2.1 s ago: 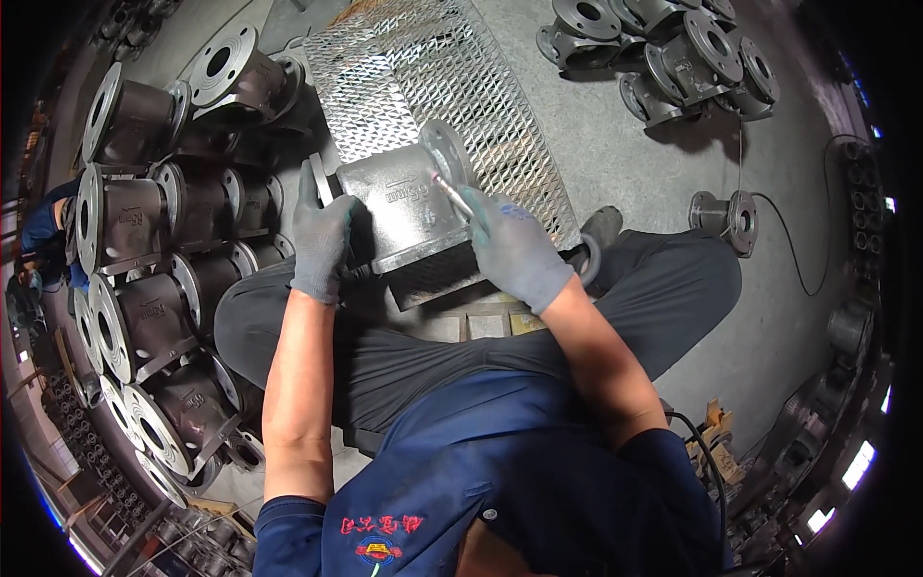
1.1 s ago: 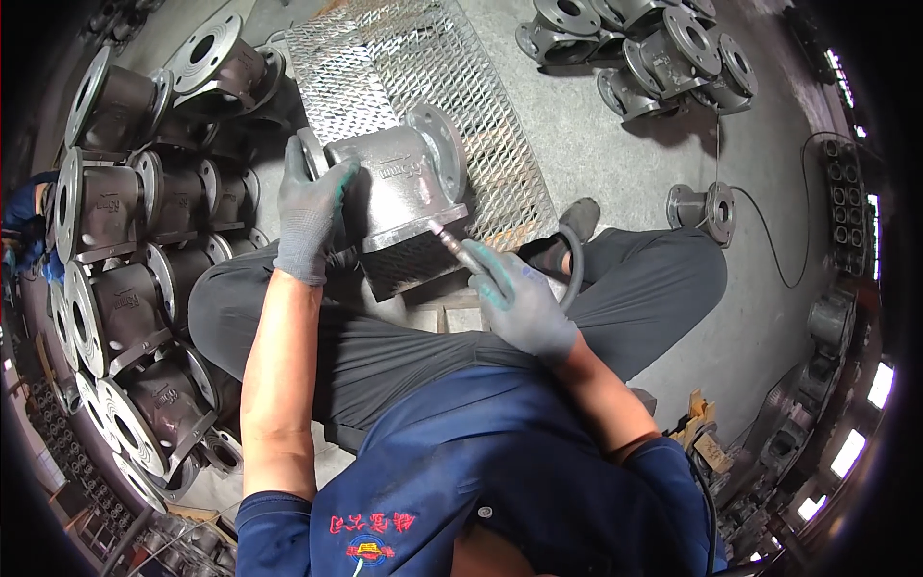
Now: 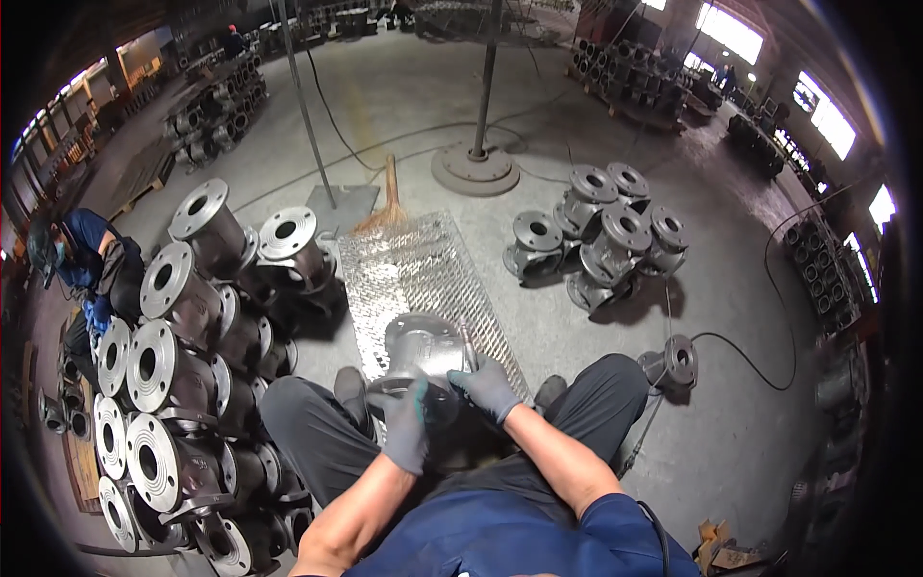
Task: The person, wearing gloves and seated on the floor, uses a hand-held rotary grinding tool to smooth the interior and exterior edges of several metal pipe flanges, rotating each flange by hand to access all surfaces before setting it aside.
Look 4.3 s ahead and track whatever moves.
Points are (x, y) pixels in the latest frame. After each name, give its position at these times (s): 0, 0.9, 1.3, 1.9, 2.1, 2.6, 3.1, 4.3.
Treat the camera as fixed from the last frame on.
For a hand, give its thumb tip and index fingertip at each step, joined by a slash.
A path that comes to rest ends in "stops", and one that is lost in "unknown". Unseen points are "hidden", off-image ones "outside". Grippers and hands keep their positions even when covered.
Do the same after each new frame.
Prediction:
gray cast metal flanged valve body: (423, 368) (436, 358) (446, 344) (448, 332) (449, 335) (446, 342) (437, 335) (414, 360)
rotary grinder with pink tip and hose: hidden (445, 357) (485, 299) (459, 295) (459, 296) (469, 298) (499, 291) (486, 361)
left hand: (418, 380)/(409, 378) (388, 328)/(390, 336) (393, 312)/(392, 331) (401, 308)/(395, 324) (395, 319)/(394, 333) (403, 337)/(395, 334) (406, 326)/(397, 323) (430, 366)/(397, 331)
right hand: (447, 374)/(454, 365) (455, 373)/(446, 347) (496, 302)/(490, 293) (469, 290)/(470, 286) (466, 289)/(468, 285) (482, 290)/(484, 288) (510, 297)/(502, 286) (496, 359)/(483, 359)

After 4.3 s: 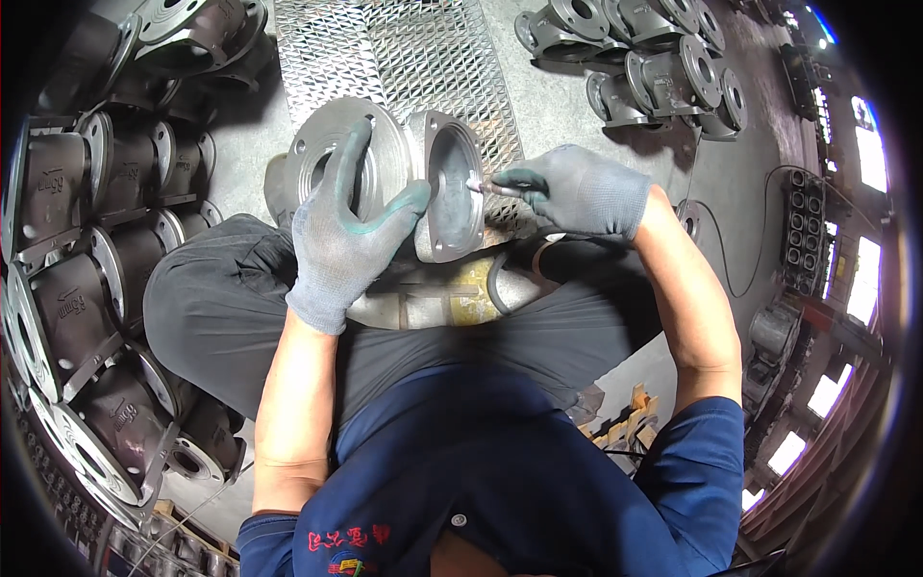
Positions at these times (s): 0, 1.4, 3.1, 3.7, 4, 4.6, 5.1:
gray cast metal flanged valve body: (392, 185) (385, 185) (368, 172) (364, 163) (364, 165) (359, 166) (370, 167)
rotary grinder with pink tip and hose: (508, 189) (490, 185) (460, 201) (442, 189) (436, 191) (428, 184) (435, 187)
left hand: (421, 198)/(361, 127) (439, 202)/(376, 128) (335, 164)/(298, 142) (339, 178)/(299, 156) (322, 175)/(296, 153) (316, 198)/(301, 166) (322, 191)/(322, 153)
right hand: (526, 192)/(500, 182) (526, 207)/(521, 195) (477, 230)/(470, 185) (451, 220)/(450, 179) (448, 225)/(443, 182) (437, 228)/(437, 181) (443, 221)/(443, 178)

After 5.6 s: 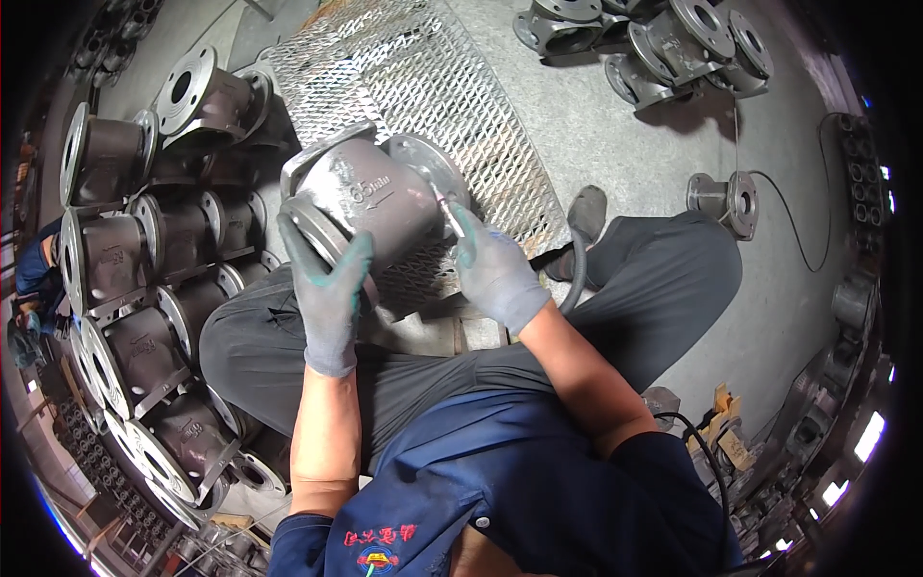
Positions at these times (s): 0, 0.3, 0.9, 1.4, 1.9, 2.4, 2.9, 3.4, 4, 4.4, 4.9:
gray cast metal flanged valve body: (375, 202) (375, 203) (373, 210) (363, 218) (368, 215) (366, 216) (368, 216) (377, 214) (395, 225) stops
rotary grinder with pink tip and hose: (451, 218) (462, 228) (484, 227) (492, 205) (488, 204) (478, 213) (490, 194) (491, 198) (460, 228) (451, 232) (455, 223)
left hand: (361, 241)/(293, 208) (405, 287)/(300, 212) (382, 230)/(303, 194) (395, 229)/(304, 195) (395, 226)/(309, 197) (395, 228)/(322, 193) (406, 244)/(299, 197) (409, 278)/(324, 188) (373, 235)/(311, 199) stops
right hand: (464, 246)/(456, 204) (474, 253)/(466, 213) (500, 247)/(489, 205) (516, 207)/(490, 194) (512, 215)/(491, 199) (494, 225)/(484, 194) (503, 208)/(489, 191) (510, 209)/(500, 194) (476, 249)/(454, 209) (472, 250)/(447, 210) (472, 251)/(447, 211)

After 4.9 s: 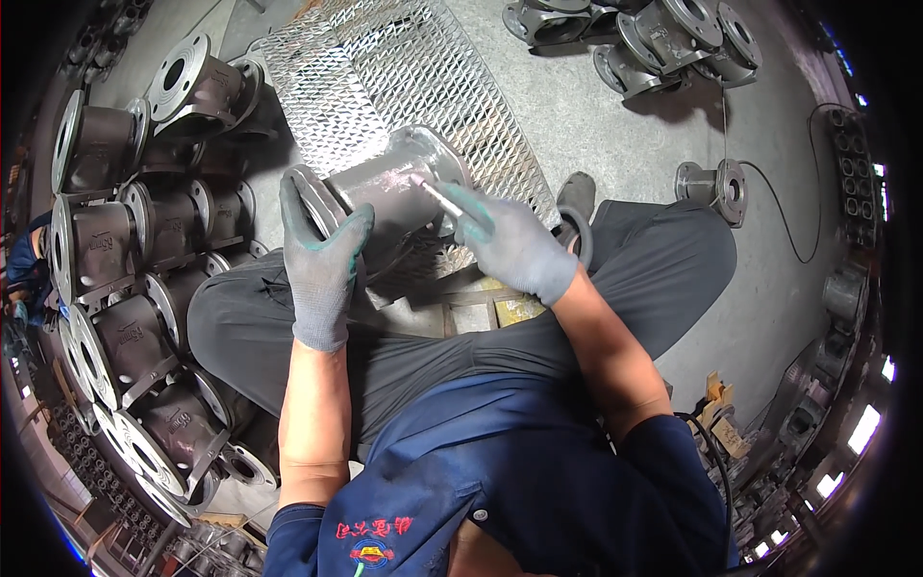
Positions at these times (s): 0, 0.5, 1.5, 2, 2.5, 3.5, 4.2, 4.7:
gray cast metal flanged valve body: (381, 203) (382, 205) (382, 188) (381, 185) (374, 178) (364, 175) stops
rotary grinder with pink tip and hose: (444, 202) (418, 212) (449, 197) (447, 189) (447, 190) (442, 160) (445, 158) (445, 171)
left hand: (362, 210)/(300, 178) (362, 208)/(298, 178) (352, 139)/(314, 135) (349, 123)/(318, 128) (329, 104)/(305, 121) (336, 156)/(277, 157) (347, 163)/(289, 150) (274, 167)/(287, 156)
right hand: (461, 230)/(436, 190) (444, 233)/(417, 191) (460, 228)/(455, 185) (455, 223)/(453, 177) (457, 219)/(455, 175) (456, 186)/(446, 149) (461, 178)/(449, 145) (459, 185)/(447, 154)

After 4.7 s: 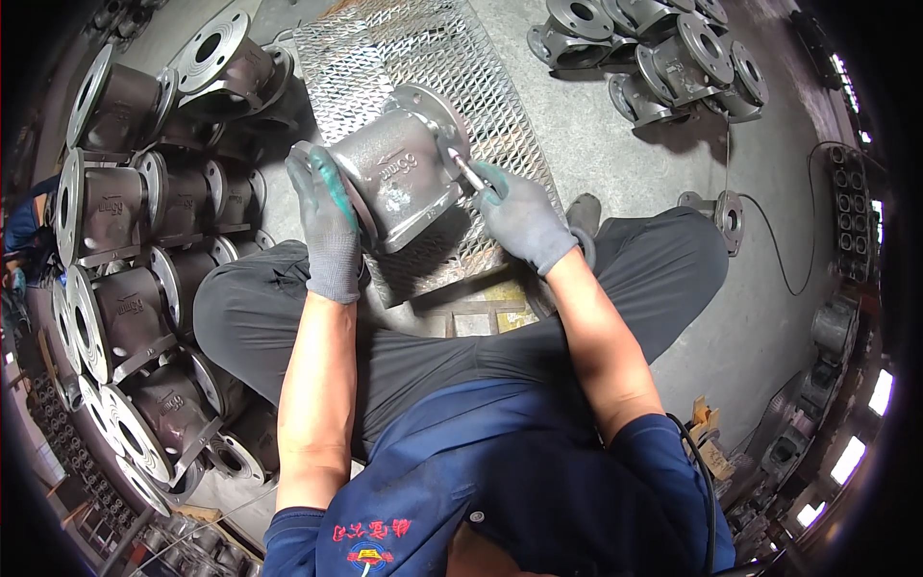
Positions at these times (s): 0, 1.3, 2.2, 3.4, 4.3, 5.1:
gray cast metal flanged valve body: (392, 170) (364, 187) (442, 163) (177, 28) (175, 49) (175, 49)
rotary grinder with pink tip and hose: (472, 177) (472, 212) (565, 143) (500, 150) (676, 144) (784, 327)
left hand: (312, 149)/(319, 143) (289, 183)/(300, 178) (479, 212)/(428, 118) outside (379, 1)/outside (676, 239)/(687, 236)
right hand: (484, 192)/(474, 161) (490, 235)/(470, 200) (573, 158)/(564, 130) (511, 166)/(501, 140) (680, 167)/(669, 147) (783, 335)/(776, 309)

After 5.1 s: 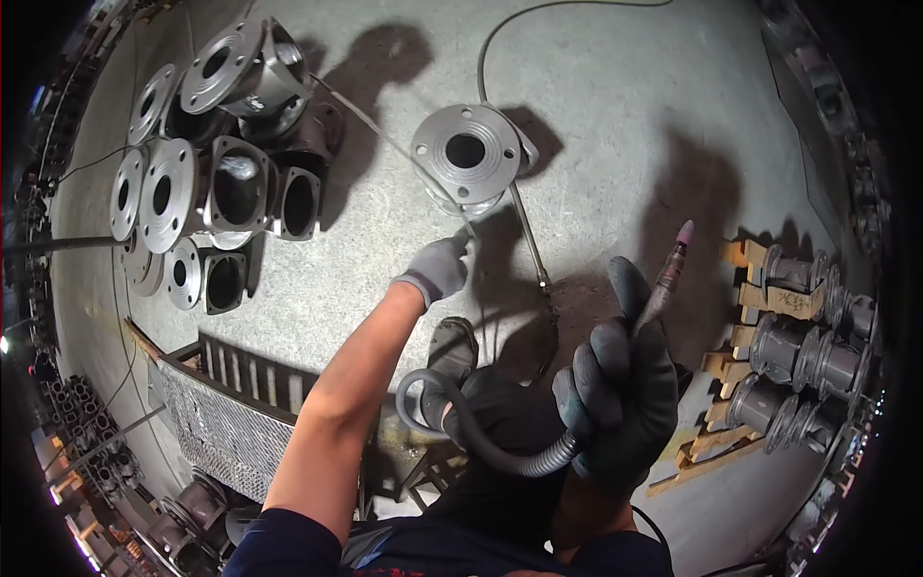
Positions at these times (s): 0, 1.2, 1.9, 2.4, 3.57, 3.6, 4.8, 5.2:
rotary grinder with pink tip and hose: (663, 286) (584, 354) (233, 486) (263, 488) (284, 485) (282, 486) (278, 510) (273, 498)
gray cast metal flanged valve body: (470, 162) (338, 358) (272, 509) (275, 504) (287, 511) (287, 507) (269, 534) (267, 534)
left hand: (462, 261)/(474, 227) (336, 357)/(340, 300) (304, 511)/(250, 497) (240, 502)/(234, 491) (324, 531)/(311, 524) (321, 537)/(307, 527) (263, 545)/(247, 533) (261, 544)/(245, 533)
right hand: (665, 326)/(615, 268) (563, 407)/(523, 319) (247, 507)/(238, 476) (270, 504)/(280, 489) (288, 501)/(303, 496) (289, 503)/(304, 498) (288, 514)/(269, 503) (281, 505)/(270, 491)

